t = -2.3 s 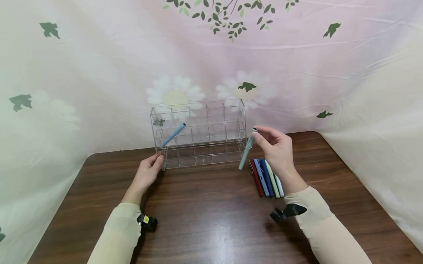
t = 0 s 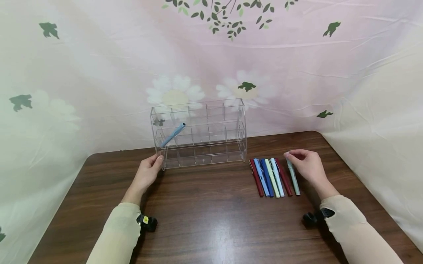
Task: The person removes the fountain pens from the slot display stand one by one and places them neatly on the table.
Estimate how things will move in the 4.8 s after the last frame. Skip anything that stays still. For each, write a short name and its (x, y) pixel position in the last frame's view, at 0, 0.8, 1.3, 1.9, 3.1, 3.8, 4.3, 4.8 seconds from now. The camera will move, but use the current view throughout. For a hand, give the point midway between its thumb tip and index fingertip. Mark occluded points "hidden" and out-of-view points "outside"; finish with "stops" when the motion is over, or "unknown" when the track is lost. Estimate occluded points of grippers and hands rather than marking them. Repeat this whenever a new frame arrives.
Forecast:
sage green fountain pen: (293, 177) (287, 176) (286, 175) (281, 172) stops
right hand: (292, 154) (288, 159) (290, 157) (282, 148) (246, 135) (226, 132) (211, 133) (202, 128)

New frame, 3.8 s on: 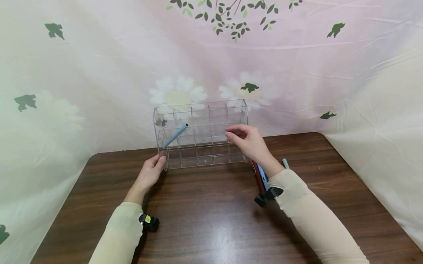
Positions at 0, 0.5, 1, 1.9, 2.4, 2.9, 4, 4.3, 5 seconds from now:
steel blue fountain pen: (176, 136) (176, 136) (176, 136) (176, 136) (175, 135) (180, 131) (193, 123) (199, 124) (220, 132)
right hand: (229, 133) (214, 134) (205, 128) (188, 124) (187, 126) (188, 123) (204, 111) (209, 111) (226, 115)

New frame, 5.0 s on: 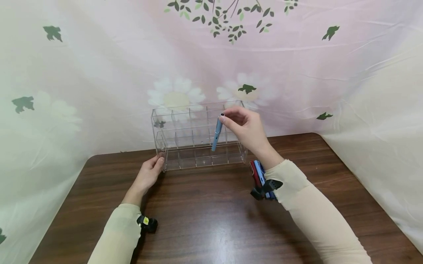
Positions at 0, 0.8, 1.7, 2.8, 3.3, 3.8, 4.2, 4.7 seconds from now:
steel blue fountain pen: (217, 133) (239, 141) (260, 151) (283, 164) (293, 169) (297, 174) (299, 176) (298, 178)
right hand: (224, 116) (242, 122) (262, 130) (284, 141) (294, 146) (298, 151) (299, 154) (296, 157)

